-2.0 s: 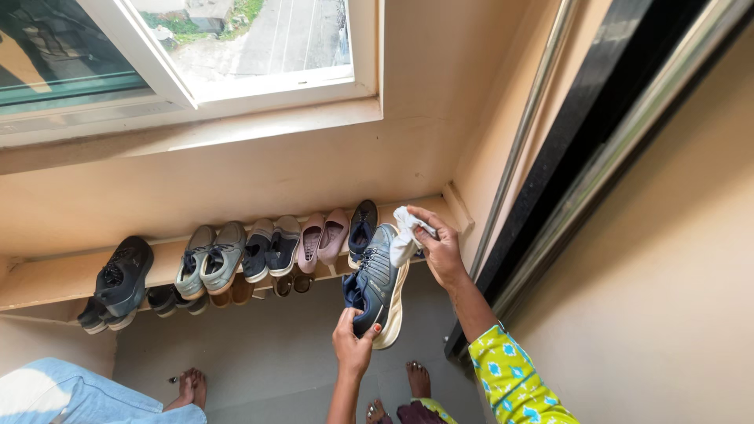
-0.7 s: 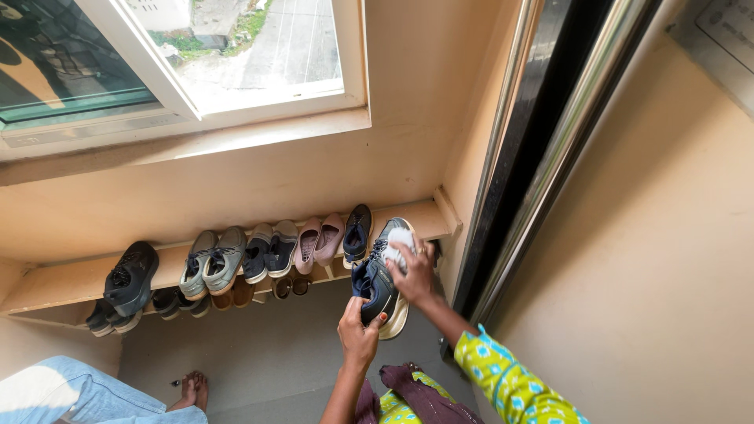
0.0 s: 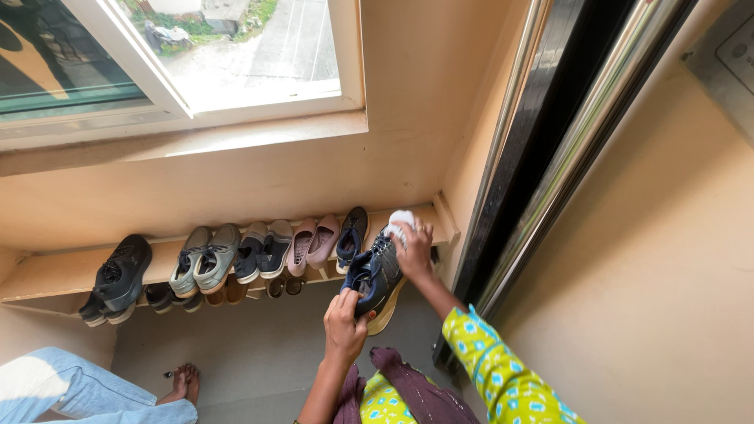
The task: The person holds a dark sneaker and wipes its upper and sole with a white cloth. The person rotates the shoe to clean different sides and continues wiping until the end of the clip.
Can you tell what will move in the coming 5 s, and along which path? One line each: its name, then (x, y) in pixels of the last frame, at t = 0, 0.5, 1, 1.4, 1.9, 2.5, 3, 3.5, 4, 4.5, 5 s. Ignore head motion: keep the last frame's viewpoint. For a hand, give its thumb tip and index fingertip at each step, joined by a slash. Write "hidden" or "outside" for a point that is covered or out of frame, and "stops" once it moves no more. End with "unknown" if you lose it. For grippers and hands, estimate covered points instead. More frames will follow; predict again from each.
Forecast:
dark blue-grey sneaker with cream sole: (377, 276) (380, 266) (380, 278) (382, 279) (387, 284) (386, 285) (379, 279) (379, 277) (349, 259) (351, 256) (353, 253)
white cloth: (399, 224) (392, 264) (415, 226) (418, 225) (420, 234) (420, 235) (416, 234) (402, 222) (377, 235) (349, 234) (360, 223)
left hand: (372, 312)/(361, 301) (378, 303)/(362, 294) (364, 320)/(357, 306) (359, 329)/(352, 313) (382, 306)/(371, 307) (370, 296)/(371, 291) (358, 291)/(353, 285) (357, 300)/(370, 291) (343, 276)/(342, 268) (346, 267)/(343, 264) (353, 265)/(345, 261)
right hand: (393, 232)/(394, 219) (381, 282)/(388, 262) (405, 229)/(410, 215) (405, 230)/(418, 215) (407, 243)/(419, 225) (407, 244)/(419, 226) (403, 239)/(416, 224) (392, 229)/(399, 215) (367, 247)/(370, 231) (338, 260)/(345, 238) (363, 242)/(361, 227)

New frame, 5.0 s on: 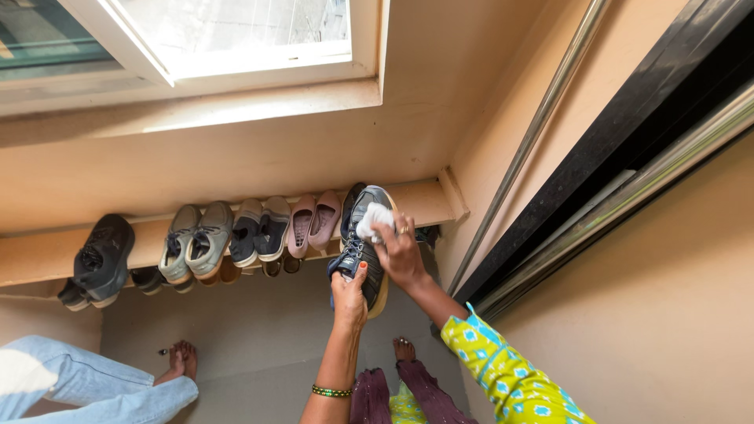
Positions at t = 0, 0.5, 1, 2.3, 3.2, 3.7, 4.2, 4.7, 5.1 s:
dark blue-grey sneaker with cream sole: (363, 250) (357, 253) (354, 248) (363, 255) (355, 274) (386, 272) (369, 282) (352, 285) (357, 277)
white cloth: (373, 221) (367, 218) (373, 254) (356, 258) (355, 256) (350, 258) (405, 247) (373, 255) (360, 260)
left hand: (363, 263)/(353, 258) (361, 269)/(348, 263) (358, 268)/(347, 267) (368, 275)/(346, 275) (374, 294)/(355, 281) (397, 304)/(385, 286) (385, 307)/(369, 291) (373, 303)/(354, 292) (373, 294)/(350, 289)
right hand: (377, 241)/(375, 226) (372, 236)/(355, 211) (378, 275)/(366, 250) (368, 273)/(348, 256) (375, 271)/(348, 258) (372, 277)/(338, 263) (409, 262)/(389, 250) (367, 271)/(365, 258) (354, 280)/(349, 263)

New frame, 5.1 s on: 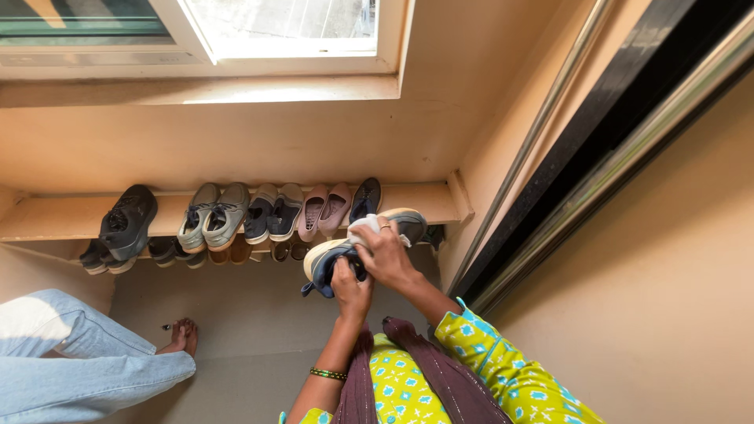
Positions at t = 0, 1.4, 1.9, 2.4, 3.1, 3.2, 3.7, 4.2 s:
dark blue-grey sneaker with cream sole: (360, 247) (358, 236) (355, 240) (341, 241) (337, 238) (335, 239) (334, 234) (343, 234)
white cloth: (365, 228) (368, 247) (366, 213) (346, 203) (360, 218) (346, 205) (364, 254) (355, 241)
left hand: (373, 264)/(353, 257) (344, 247)/(345, 245) (346, 249)/(346, 246) (331, 251)/(333, 247) (316, 248)/(325, 244) (316, 247)/(324, 243) (319, 243)/(329, 239) (330, 245)/(337, 242)
right hand: (358, 246)/(355, 230) (372, 268)/(358, 245) (367, 233)/(356, 209) (348, 220)/(338, 198) (355, 236)/(352, 212) (343, 230)/(341, 202) (370, 273)/(354, 251) (360, 260)/(346, 236)

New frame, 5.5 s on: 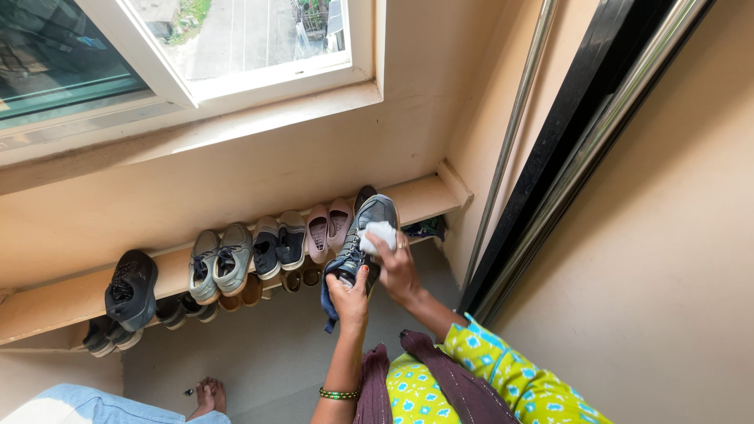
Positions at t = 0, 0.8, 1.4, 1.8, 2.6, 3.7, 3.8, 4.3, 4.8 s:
white cloth: (377, 237) (369, 236) (342, 241) (375, 228) (361, 236) (378, 207) (365, 224) (369, 207) (384, 243)
left hand: (365, 265)/(347, 270) (373, 268)/(349, 271) (392, 279)/(377, 265) (396, 279)/(385, 261) (381, 278)/(363, 261) (359, 263)/(336, 264) (355, 260)/(333, 262) (357, 265)/(335, 266) (370, 271)/(351, 268)
right hand: (387, 257)/(368, 234) (379, 252)/(360, 240) (368, 256)/(341, 248) (397, 245)/(369, 237) (385, 251)/(356, 240) (389, 229)/(372, 202) (377, 249)/(359, 220) (381, 226)/(360, 203) (395, 257)/(373, 238)

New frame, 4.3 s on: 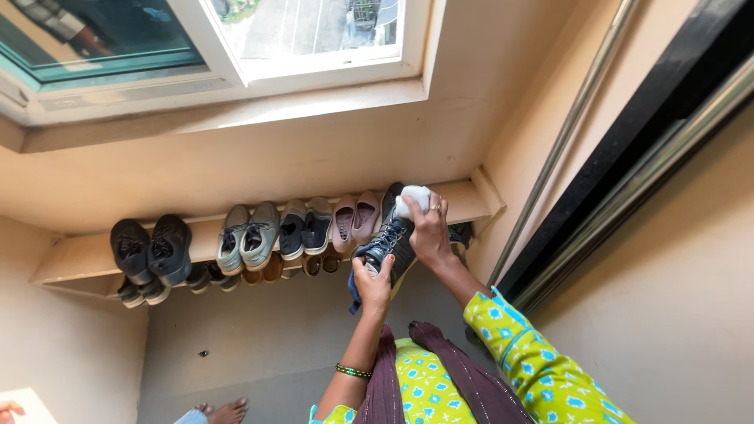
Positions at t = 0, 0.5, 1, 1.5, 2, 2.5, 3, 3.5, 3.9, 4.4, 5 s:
dark blue-grey sneaker with cream sole: (386, 247) (402, 247) (407, 248) (406, 246) (402, 245) (386, 250) (378, 259) (406, 255) (397, 248) (408, 261) (412, 267)
white cloth: (412, 200) (423, 238) (435, 276) (430, 220) (430, 229) (450, 289) (427, 272) (431, 226) (417, 280) (432, 214) (439, 207)
left hand: (390, 256)/(369, 254) (403, 263)/(385, 258) (399, 268)/(395, 263) (391, 263)/(394, 256) (387, 262)/(390, 253) (366, 267)/(371, 258) (361, 276)/(366, 268) (397, 270)/(394, 261) (371, 273)/(380, 267) (389, 275)/(381, 269) (423, 284)/(390, 284)
right hand: (421, 221)/(405, 195) (431, 253)/(413, 231) (442, 299)/(428, 278) (444, 240)/(425, 219) (440, 245)/(425, 224) (461, 300)/(441, 290) (439, 283)/(420, 273) (440, 241)/(423, 224) (426, 300)/(411, 279) (443, 231)/(425, 211) (448, 223)/(430, 204)

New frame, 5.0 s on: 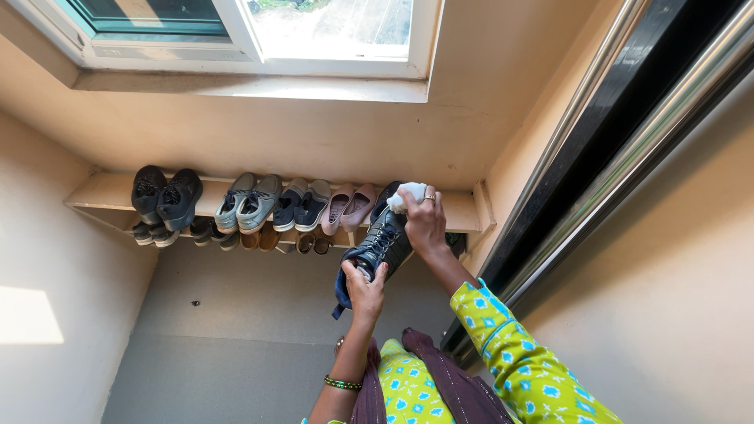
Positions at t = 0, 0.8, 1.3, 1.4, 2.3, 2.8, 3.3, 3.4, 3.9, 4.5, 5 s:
dark blue-grey sneaker with cream sole: (377, 247) (371, 255) (367, 258) (368, 256) (353, 261) (384, 260) (351, 254) (358, 252) (344, 262) (347, 253) (349, 241)
white cloth: (408, 196) (405, 211) (405, 216) (412, 209) (377, 229) (325, 245) (380, 218) (356, 229) (370, 222) (373, 206) (349, 234)
left hand: (382, 263)/(354, 258) (383, 269)/(358, 259) (381, 272)/(356, 260) (381, 272)/(357, 259) (373, 275)/(355, 263) (395, 284)/(388, 268) (370, 274)/(356, 264) (372, 273)/(357, 263) (362, 275)/(339, 268) (350, 267)/(325, 268) (347, 259)/(326, 258)
right hand: (413, 212)/(399, 192) (414, 226)/(398, 207) (415, 231)/(396, 214) (415, 230)/(402, 210) (402, 242)/(371, 234) (353, 251)/(318, 252) (405, 236)/(373, 223) (380, 249)/(346, 236) (388, 248)/(361, 225) (385, 228)/(365, 205) (359, 249)/(342, 236)

